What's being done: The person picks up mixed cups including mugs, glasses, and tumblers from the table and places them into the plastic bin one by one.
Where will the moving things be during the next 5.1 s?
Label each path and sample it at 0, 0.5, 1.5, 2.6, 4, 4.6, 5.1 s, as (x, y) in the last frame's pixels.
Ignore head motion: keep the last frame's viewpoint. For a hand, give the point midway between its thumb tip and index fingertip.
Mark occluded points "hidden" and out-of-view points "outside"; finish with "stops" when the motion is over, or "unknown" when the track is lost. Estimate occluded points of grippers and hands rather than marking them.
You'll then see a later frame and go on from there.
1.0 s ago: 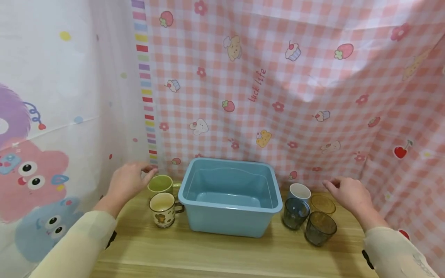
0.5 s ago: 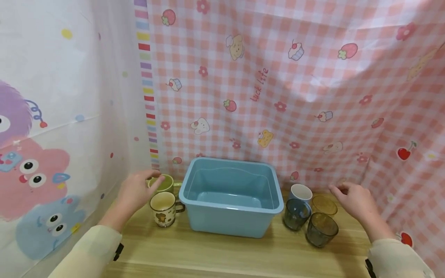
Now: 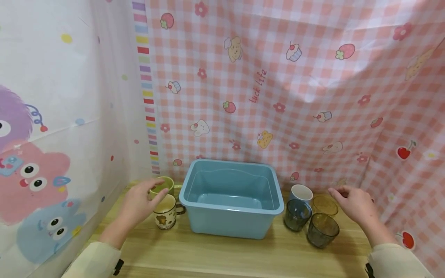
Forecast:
left hand: (167, 184) (173, 190) (181, 196) (186, 196) stops
right hand: (325, 187) (323, 189) (319, 194) (318, 202) (315, 215) stops

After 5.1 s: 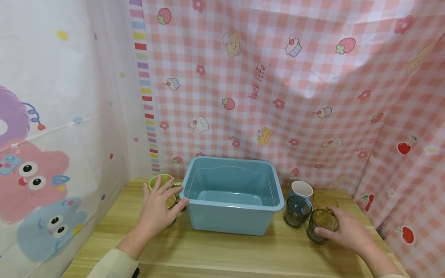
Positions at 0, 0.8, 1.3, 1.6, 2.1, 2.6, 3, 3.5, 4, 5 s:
smoky gray transparent tumbler: (322, 226) (322, 226) (321, 226) (321, 226) (321, 225) (322, 226) (324, 226) (326, 226) (328, 223) (329, 215)
right hand: (315, 214) (315, 213) (314, 213) (314, 213) (314, 213) (316, 212) (318, 212) (319, 210) (321, 208) (322, 199)

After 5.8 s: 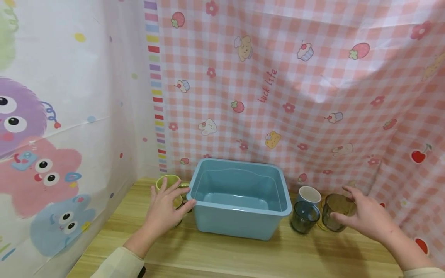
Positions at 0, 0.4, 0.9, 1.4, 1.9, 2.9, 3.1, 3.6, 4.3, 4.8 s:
smoky gray transparent tumbler: (338, 212) (337, 204) (333, 198) (330, 195) (328, 193) (321, 187) (321, 186) (318, 183) (314, 181) (309, 178)
right hand: (330, 197) (328, 190) (325, 184) (322, 181) (320, 179) (314, 172) (313, 171) (310, 170) (306, 168) (302, 165)

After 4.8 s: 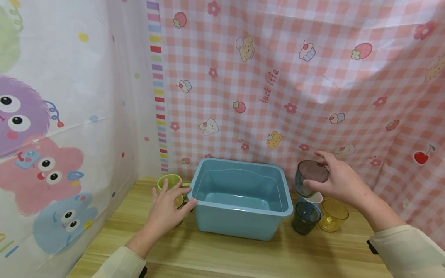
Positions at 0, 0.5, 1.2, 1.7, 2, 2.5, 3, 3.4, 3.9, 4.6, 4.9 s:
smoky gray transparent tumbler: (311, 178) (305, 178) (293, 178) (285, 178) (280, 178) (274, 178) (264, 180) (257, 182) (250, 185) (243, 188) (241, 188)
right hand: (303, 165) (297, 165) (286, 165) (278, 164) (273, 165) (266, 164) (259, 166) (252, 169) (245, 172) (239, 174) (238, 174)

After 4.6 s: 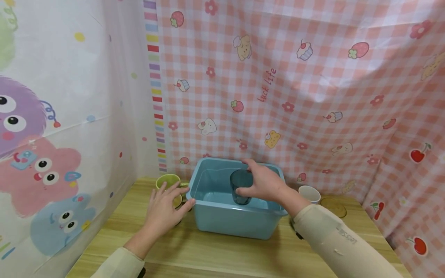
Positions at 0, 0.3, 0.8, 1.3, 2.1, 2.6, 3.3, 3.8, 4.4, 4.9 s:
smoky gray transparent tumbler: (241, 187) (240, 188) (237, 189) (233, 190) (227, 191) (223, 192) (219, 193) (216, 193) (213, 194) (210, 194)
right hand: (238, 173) (236, 174) (233, 174) (229, 175) (223, 177) (219, 180) (215, 181) (213, 182) (210, 182) (208, 184)

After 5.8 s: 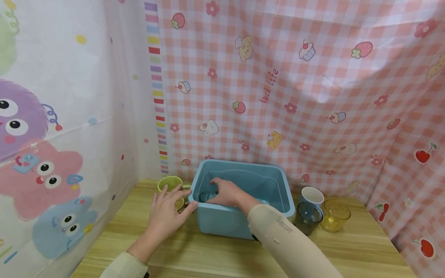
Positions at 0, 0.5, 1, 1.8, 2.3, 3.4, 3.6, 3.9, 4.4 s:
right hand: (207, 189) (206, 193) (208, 195) (208, 195) (209, 194) (211, 187) (214, 186) (220, 184) (231, 183)

